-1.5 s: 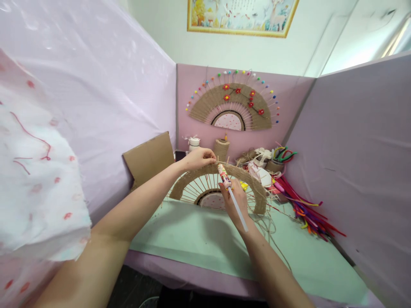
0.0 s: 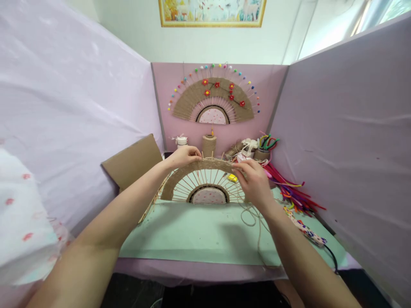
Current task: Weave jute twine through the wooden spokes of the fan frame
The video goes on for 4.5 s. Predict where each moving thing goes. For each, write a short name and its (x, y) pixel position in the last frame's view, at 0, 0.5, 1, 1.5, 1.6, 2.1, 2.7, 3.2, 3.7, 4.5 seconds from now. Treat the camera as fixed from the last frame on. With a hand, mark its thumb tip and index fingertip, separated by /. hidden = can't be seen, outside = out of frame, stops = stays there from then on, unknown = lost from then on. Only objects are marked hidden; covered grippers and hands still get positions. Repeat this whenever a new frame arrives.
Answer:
floral patterned hot glue gun: (302, 227) (302, 227) (302, 227) (302, 227) (302, 227) (302, 227) (296, 223) (302, 209) (244, 177) (235, 172)
loose length of jute twine: (253, 215) (247, 215) (247, 215) (248, 215) (248, 215) (256, 216) (260, 215) (260, 214) (250, 216) (260, 208)
left hand: (202, 159)/(201, 160) (204, 160)/(203, 158) (203, 159)/(202, 161) (208, 157)/(212, 152) (210, 157)/(214, 153) (213, 158)/(213, 159) (218, 158)/(220, 160) stops
right hand: (235, 169)/(231, 166) (220, 158)/(218, 160) (220, 159)/(218, 161) (223, 161)/(219, 158) (224, 162)/(220, 157) (244, 175)/(243, 168) (303, 234)/(300, 222) (310, 221)/(304, 215) (242, 189)/(237, 191) (232, 177)/(231, 188)

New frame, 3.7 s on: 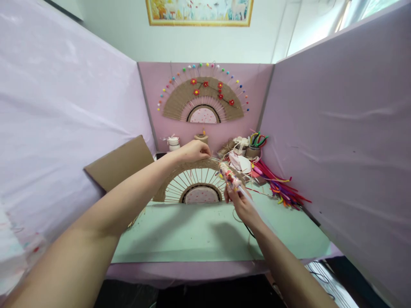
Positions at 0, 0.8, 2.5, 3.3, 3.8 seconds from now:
floral patterned hot glue gun: (229, 176) (222, 171) (224, 174) (293, 222) (299, 225)
loose length of jute twine: (238, 214) (247, 205) (247, 205) (246, 212) (242, 212)
right hand: (228, 188)/(225, 190) (219, 177)/(219, 187) (220, 185)/(218, 187) (285, 208)/(283, 199) (227, 164)/(226, 165)

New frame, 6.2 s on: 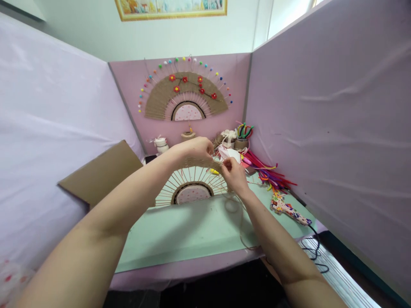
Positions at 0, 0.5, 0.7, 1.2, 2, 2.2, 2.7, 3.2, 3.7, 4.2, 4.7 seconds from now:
left hand: (212, 161)/(210, 158) (211, 160)/(214, 161) (211, 160)/(214, 161) (211, 161)/(215, 160) (225, 162)/(228, 155) (224, 164)/(228, 160) (228, 150)/(227, 154) (224, 164)/(226, 158) (221, 163)/(221, 162) (219, 160)/(220, 161) (224, 159)/(223, 160)
right hand: (223, 165)/(222, 164) (231, 160)/(231, 161) (232, 155)/(230, 156) (233, 164)/(232, 165) (234, 173)/(233, 174) (235, 173)/(232, 174) (233, 172)/(230, 173) (236, 172)/(233, 172) (244, 170)/(245, 169) (245, 171)/(244, 172) (238, 181)/(236, 182)

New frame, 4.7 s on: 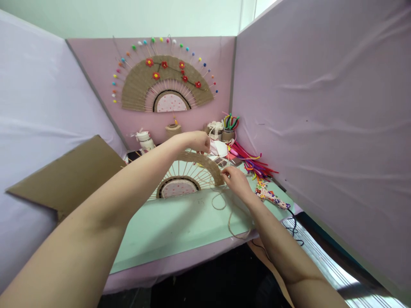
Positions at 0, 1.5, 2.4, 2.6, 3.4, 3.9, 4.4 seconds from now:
fan frame with wooden spokes and woven jute band: (180, 174) (178, 168) (179, 155) (175, 157) (164, 157) stops
left hand: (208, 152)/(207, 153) (164, 200)/(154, 196) (172, 180)/(169, 177) (177, 179)/(176, 176) (167, 179)/(165, 175) stops
right hand: (224, 174)/(222, 175) (222, 173)/(221, 175) (226, 171)/(225, 172) (227, 168)/(225, 169) (230, 169)/(230, 168) (233, 170)/(230, 168) (244, 168)/(235, 166)

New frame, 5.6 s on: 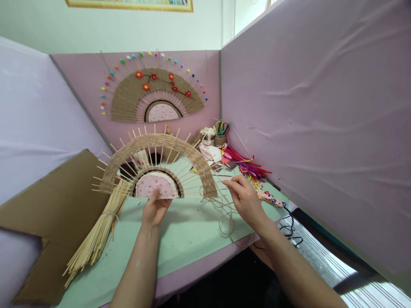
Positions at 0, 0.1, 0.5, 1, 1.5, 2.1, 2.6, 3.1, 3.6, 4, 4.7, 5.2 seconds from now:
fan frame with wooden spokes and woven jute band: (157, 166) (158, 167) (158, 167) (162, 168) (169, 175) (171, 178) (181, 181) (174, 188) (175, 184) (175, 186) stops
loose length of jute twine: (225, 213) (224, 215) (221, 218) (219, 222) (214, 224) (207, 226) (215, 228) (216, 231) (221, 230) (224, 231) (227, 228) (234, 238)
left hand: (158, 189)/(156, 182) (157, 189)/(155, 181) (157, 189)/(155, 182) (157, 189)/(156, 181) (163, 189)/(161, 182) (172, 190)/(177, 185) (194, 189)/(196, 177) (194, 192)/(196, 186) (209, 197)/(206, 182) (208, 203)/(204, 186) stops
right hand: (231, 185)/(220, 181) (230, 187)/(220, 182) (229, 188)/(223, 187) (223, 192)/(218, 190) (214, 200)/(209, 194) (210, 201)/(206, 197) (216, 195)/(213, 201) (213, 203)/(207, 200) (223, 212)/(213, 208) (228, 220)/(216, 215) (234, 210)/(230, 214) (258, 271)/(244, 266)

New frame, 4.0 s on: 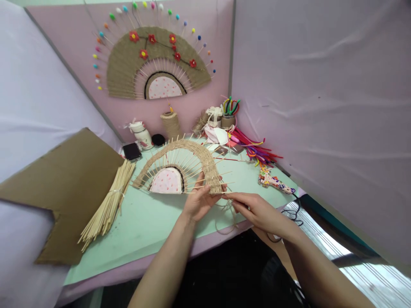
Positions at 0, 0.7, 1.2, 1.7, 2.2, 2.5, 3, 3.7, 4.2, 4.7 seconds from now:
floral patterned hot glue gun: (272, 181) (272, 181) (272, 181) (269, 178) (274, 167) (285, 159) (262, 184) (258, 203) (254, 211) (246, 216)
loose length of jute twine: (226, 212) (229, 210) (236, 220) stops
right hand: (232, 203)/(219, 198) (238, 194)/(234, 198) (261, 254)/(246, 247) (271, 185)/(274, 181) (276, 174)/(277, 164) (284, 168)/(278, 170) (265, 194)/(264, 207) (261, 214)/(262, 231) (256, 222)/(261, 239) (248, 227)/(245, 225)

